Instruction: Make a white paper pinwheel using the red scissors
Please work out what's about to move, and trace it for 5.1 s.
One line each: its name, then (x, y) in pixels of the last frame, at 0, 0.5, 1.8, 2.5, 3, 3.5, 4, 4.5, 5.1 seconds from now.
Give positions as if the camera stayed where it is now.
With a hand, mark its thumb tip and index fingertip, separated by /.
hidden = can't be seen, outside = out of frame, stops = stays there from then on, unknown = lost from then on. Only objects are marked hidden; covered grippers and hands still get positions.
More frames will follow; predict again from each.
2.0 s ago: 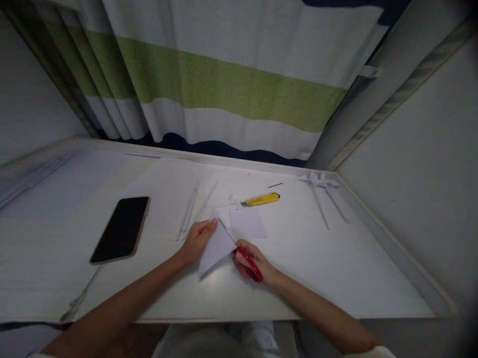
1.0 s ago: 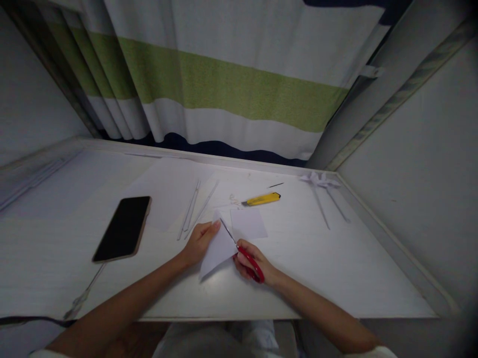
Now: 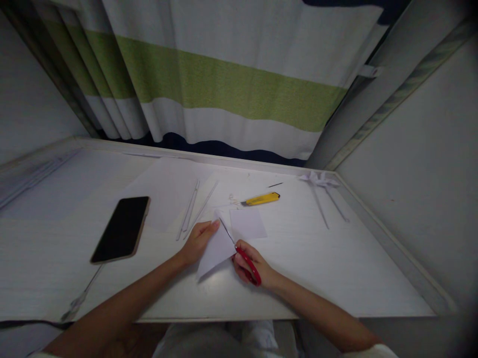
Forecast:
left hand: (221, 223)/(216, 240) (220, 223)/(215, 241) (222, 227)/(215, 246) (222, 229)/(216, 248) (224, 232)/(214, 250) (223, 232)/(213, 249) (215, 223)/(209, 238) (215, 227)/(208, 243) (215, 228)/(207, 244)

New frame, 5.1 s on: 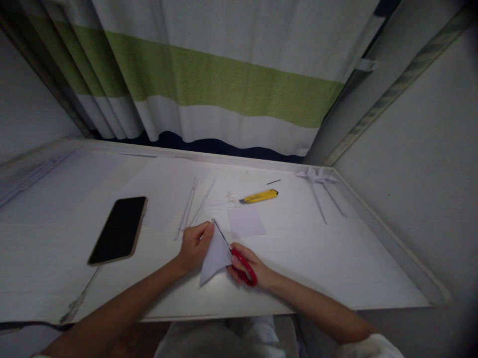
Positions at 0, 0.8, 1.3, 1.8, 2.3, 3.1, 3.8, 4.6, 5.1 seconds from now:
red-handled scissors: (235, 255) (236, 249) (249, 223) (242, 224) stops
folded white paper: (215, 255) (216, 253) (213, 238) (202, 228) (205, 231) (226, 217) (223, 216) (227, 215) (230, 224)
left hand: (213, 226)/(205, 243) (213, 225)/(205, 240) (207, 212)/(205, 225) (202, 204)/(206, 204) (197, 205)/(200, 215) (222, 220)/(224, 208) (210, 214)/(217, 205) (217, 218)/(222, 207) (215, 229)/(227, 221)
right hand: (233, 260)/(231, 260) (233, 248)/(232, 254) (253, 226)/(255, 218) (251, 226)/(250, 220) (211, 235)/(214, 235) (230, 221)/(238, 225) (234, 216)/(240, 220) (244, 214)/(241, 205) (246, 211)/(238, 206)

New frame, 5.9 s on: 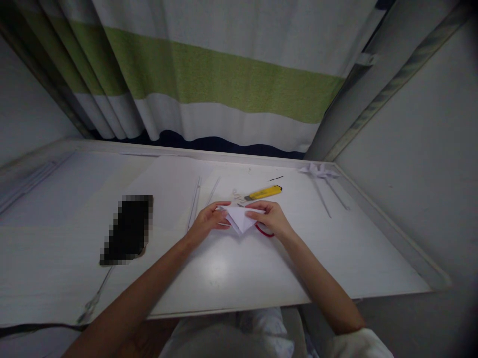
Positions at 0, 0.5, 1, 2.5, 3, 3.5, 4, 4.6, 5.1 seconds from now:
folded white paper: (240, 219) (233, 235) (239, 227) (244, 233) (237, 221) (234, 223) (236, 222) (238, 224) (242, 219)
left hand: (227, 212)/(230, 203) (229, 211)/(229, 207) (233, 214)/(236, 219) (240, 229)/(236, 235) (235, 219)/(234, 221) (234, 218)/(235, 215) (234, 223)/(233, 214) (237, 226)/(233, 221) (238, 230)/(234, 228)
right hand: (247, 214)/(246, 209) (254, 206)/(242, 203) (246, 216)/(245, 206) (247, 210)/(246, 216) (245, 215)/(240, 207) (248, 220)/(236, 217) (245, 223)/(237, 209) (235, 225)/(238, 220) (242, 217)/(246, 213)

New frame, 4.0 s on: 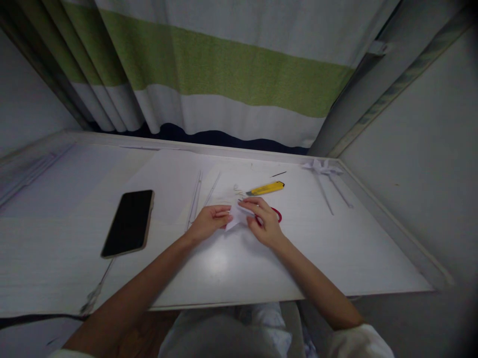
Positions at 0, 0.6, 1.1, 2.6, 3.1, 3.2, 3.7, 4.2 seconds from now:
folded white paper: (238, 218) (239, 220) (243, 215) (250, 225) stops
left hand: (235, 218)/(235, 210) (238, 222)/(235, 216) (239, 226)/(235, 223) (240, 235)/(244, 232) (239, 237)/(242, 235) stops
right hand: (246, 219)/(238, 205) (236, 220)/(240, 216) (243, 213)/(247, 209) (245, 215)/(244, 220) (245, 216)/(244, 221) (246, 216)/(245, 221) (247, 215)/(249, 219) (247, 217)/(249, 219)

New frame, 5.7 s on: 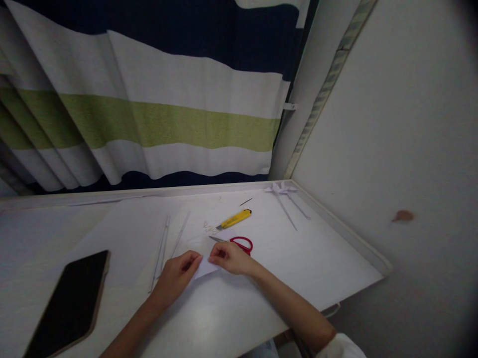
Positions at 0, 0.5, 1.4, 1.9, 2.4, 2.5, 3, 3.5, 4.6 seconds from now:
folded white paper: (205, 266) (203, 274) (203, 280) (202, 282) (203, 280) (203, 281) (202, 281) (202, 280) (202, 274)
right hand: (209, 261)/(211, 262) (208, 267)/(211, 269) (207, 269)/(213, 273) (205, 271)/(213, 274) (206, 269)/(210, 274) (206, 269)/(210, 274) (205, 271)/(210, 274) (205, 270)/(209, 272) (207, 267)/(209, 271)

